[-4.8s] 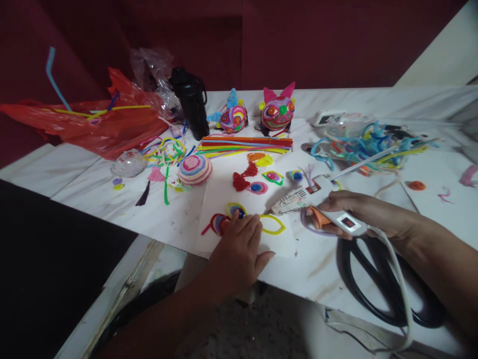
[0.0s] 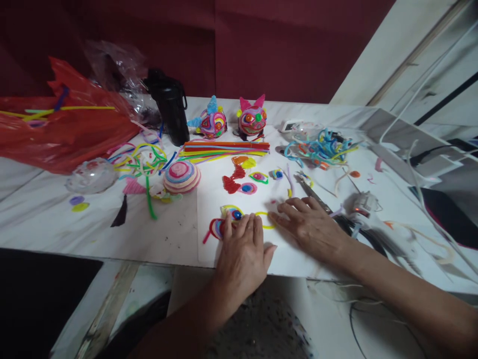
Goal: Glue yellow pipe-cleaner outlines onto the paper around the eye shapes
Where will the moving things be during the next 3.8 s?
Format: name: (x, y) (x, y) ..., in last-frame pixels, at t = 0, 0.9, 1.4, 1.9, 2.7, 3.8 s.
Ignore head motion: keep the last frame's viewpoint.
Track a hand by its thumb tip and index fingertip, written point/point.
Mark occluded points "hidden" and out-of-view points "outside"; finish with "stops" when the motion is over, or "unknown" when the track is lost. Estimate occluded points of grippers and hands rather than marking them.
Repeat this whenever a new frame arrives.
left hand: (274, 244)/(261, 219) (283, 254)/(267, 229) (280, 252)/(266, 232) (279, 251)/(266, 232) (274, 250)/(266, 231) (256, 215)/(258, 213)
right hand: (283, 222)/(272, 216) (269, 221)/(263, 216) (285, 222)/(271, 215) (286, 224)/(274, 216) (284, 227)/(280, 222) (283, 222)/(286, 228)

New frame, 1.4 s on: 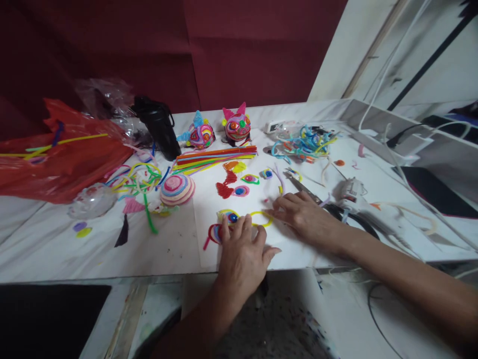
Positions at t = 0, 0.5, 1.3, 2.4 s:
left hand: (277, 248)/(263, 231) (276, 247)/(263, 230) (273, 246)/(262, 230) (252, 216)/(254, 214)
right hand: (279, 219)/(266, 214) (280, 220)/(268, 215) (279, 223)/(275, 220) (277, 219)/(281, 224)

